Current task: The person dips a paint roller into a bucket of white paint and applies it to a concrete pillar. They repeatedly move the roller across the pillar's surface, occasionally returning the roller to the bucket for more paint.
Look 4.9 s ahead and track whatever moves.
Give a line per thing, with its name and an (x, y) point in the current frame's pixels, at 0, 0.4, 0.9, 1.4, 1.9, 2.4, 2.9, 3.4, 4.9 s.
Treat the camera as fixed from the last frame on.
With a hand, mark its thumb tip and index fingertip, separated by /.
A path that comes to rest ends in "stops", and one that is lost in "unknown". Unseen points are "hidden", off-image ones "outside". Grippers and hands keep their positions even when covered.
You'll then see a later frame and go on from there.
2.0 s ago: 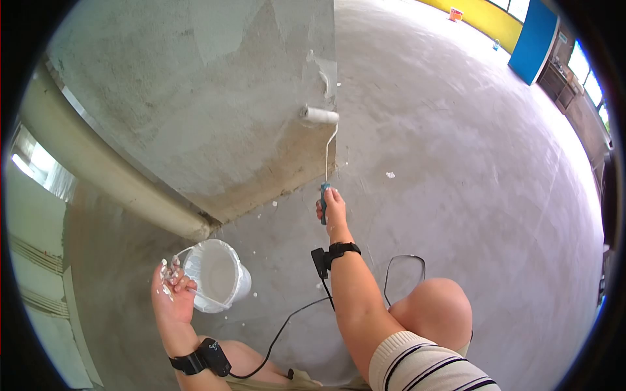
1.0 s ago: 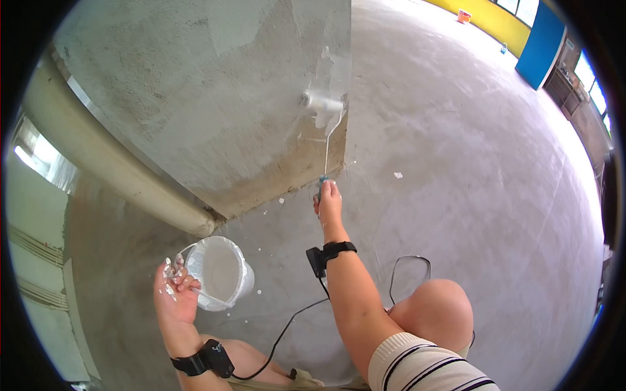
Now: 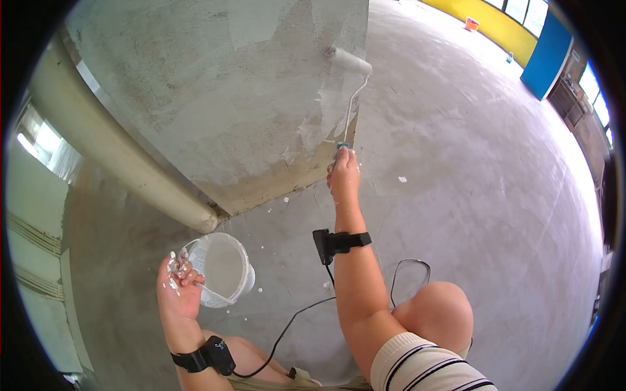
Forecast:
small paint roller with blue handle: (351, 62) (311, 125) (312, 148) (283, 169) (333, 74) (293, 150) (347, 87) (334, 118) (338, 126)
right hand: (341, 149)/(335, 155) (313, 199)/(317, 198) (317, 218)/(313, 223) (301, 230)/(305, 234) (326, 160)/(324, 165) (306, 216)/(311, 217) (343, 171)/(339, 176) (340, 186)/(342, 186) (338, 192)/(332, 198)

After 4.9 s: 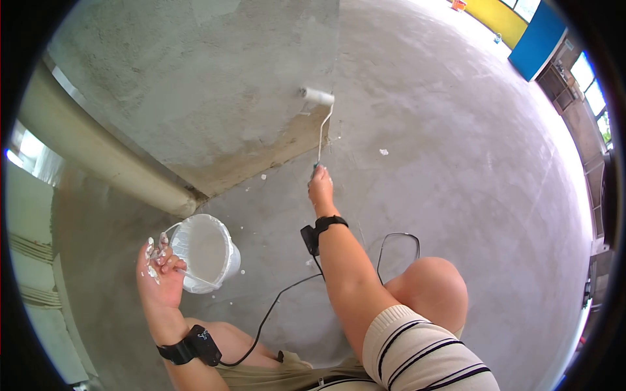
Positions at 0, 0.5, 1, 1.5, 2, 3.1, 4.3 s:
small paint roller with blue handle: (318, 97) (348, 81) (274, 146) (315, 105) (266, 142) (340, 97) (336, 105)
right hand: (320, 164)/(314, 171) (332, 142)/(318, 153) (288, 201)/(285, 211) (304, 170)/(295, 179) (286, 203)/(283, 214) (320, 164)/(322, 167) (323, 156)/(313, 167)

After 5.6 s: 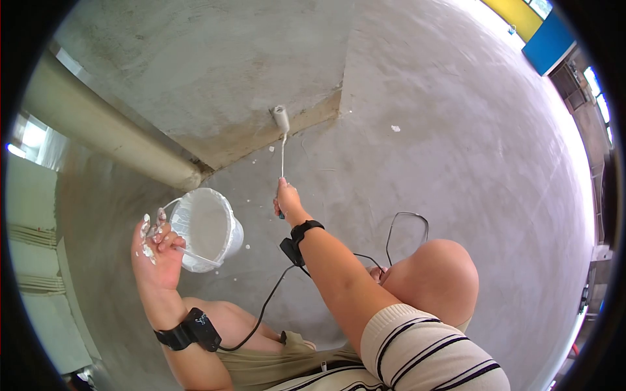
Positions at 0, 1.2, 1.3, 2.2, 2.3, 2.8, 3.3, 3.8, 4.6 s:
small paint roller with blue handle: (282, 119) (230, 143) (251, 125) (158, 129) (163, 120) (202, 129) (197, 134) (223, 152) (222, 151)
white plastic paint bucket: hidden (207, 228) (205, 229) (173, 244) (173, 245) (178, 238) (183, 240) (183, 234) (186, 234)
right hand: (284, 175)/(278, 191) (261, 195)/(266, 207) (271, 187)/(276, 198) (241, 160)/(243, 143) (238, 164)/(242, 149) (247, 181)/(256, 177) (241, 191)/(248, 187) (253, 200)/(262, 199) (257, 199)/(266, 198)

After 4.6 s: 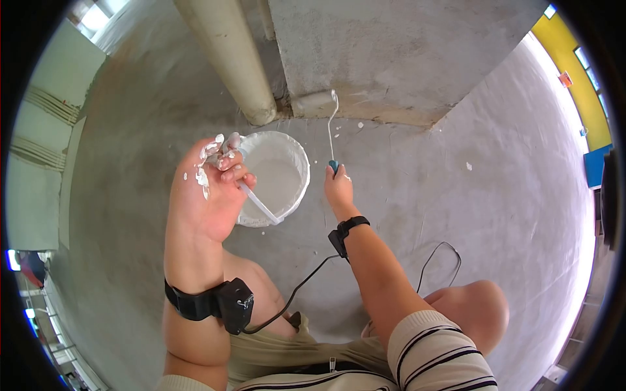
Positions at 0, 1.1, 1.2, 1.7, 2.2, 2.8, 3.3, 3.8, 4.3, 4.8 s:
small paint roller with blue handle: (314, 101) (370, 17) (359, 39) (350, 52) (345, 110) (364, 81) (383, 11) (357, 77) (351, 85) (348, 2)
right hand: (328, 168)/(336, 170) (350, 114)/(344, 120) (346, 128)/(344, 134) (347, 137)/(347, 143) (347, 170)/(347, 176) (358, 151)/(356, 160) (372, 110)/(365, 119) (356, 152)/(354, 160) (356, 152)/(359, 157) (369, 112)/(364, 123)

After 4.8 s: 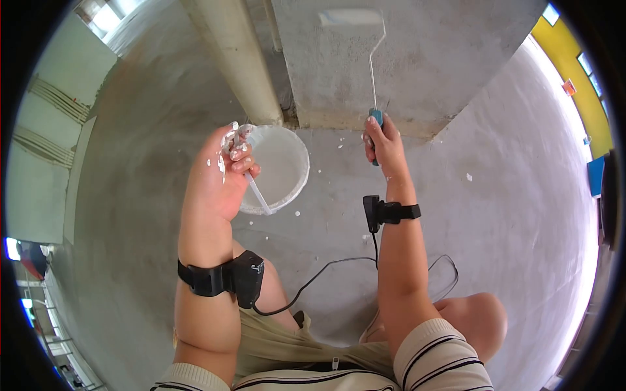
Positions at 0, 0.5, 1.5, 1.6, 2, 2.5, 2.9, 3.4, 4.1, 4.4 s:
small paint roller with blue handle: (351, 18) (366, 94) (413, 103) (431, 110) (347, 105) (402, 96) (319, 89) (373, 91) (348, 85) (423, 98)
white plastic paint bucket: (272, 169) (272, 176) (269, 178) (269, 177) (273, 164) (271, 173) (272, 167) (276, 161) (294, 148) (277, 145)
left hand: (231, 125)/(247, 134) (232, 124)/(246, 133) (233, 126)/(245, 137) (235, 125)/(247, 136) (233, 128)/(247, 137) (230, 136)/(246, 143) (224, 147)/(241, 153) (229, 132)/(246, 136) (248, 121)/(265, 129) (235, 124)/(251, 131)
right hand: (371, 117)/(366, 127) (372, 163)/(369, 173) (471, 147)/(475, 143) (483, 153)/(486, 148) (412, 129)/(417, 125) (466, 135)/(467, 129) (396, 111)/(398, 103) (438, 117)/(439, 112) (419, 106)/(421, 100) (472, 137)/(475, 136)

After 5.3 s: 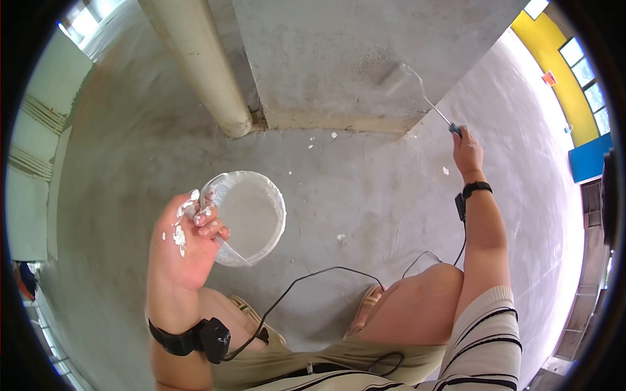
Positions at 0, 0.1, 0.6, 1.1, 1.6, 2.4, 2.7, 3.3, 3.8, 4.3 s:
small paint roller with blue handle: (393, 79) (413, 90) (288, 60) (409, 94) (300, 63) (306, 45) (361, 65) (395, 115) (298, 117) (363, 106)
white plastic paint bucket: (243, 217) (240, 216) (240, 213) (235, 215) (237, 209) (240, 213) (238, 214) (232, 215) (236, 214) (228, 214)
right hand: (455, 133)/(458, 131) (464, 145)/(468, 145) (378, 94)/(388, 93) (462, 146)/(466, 146) (396, 96)/(404, 98) (401, 90)/(409, 93) (427, 117)/(432, 118) (445, 154)/(453, 154) (358, 131)/(367, 126) (422, 144)/(430, 141)

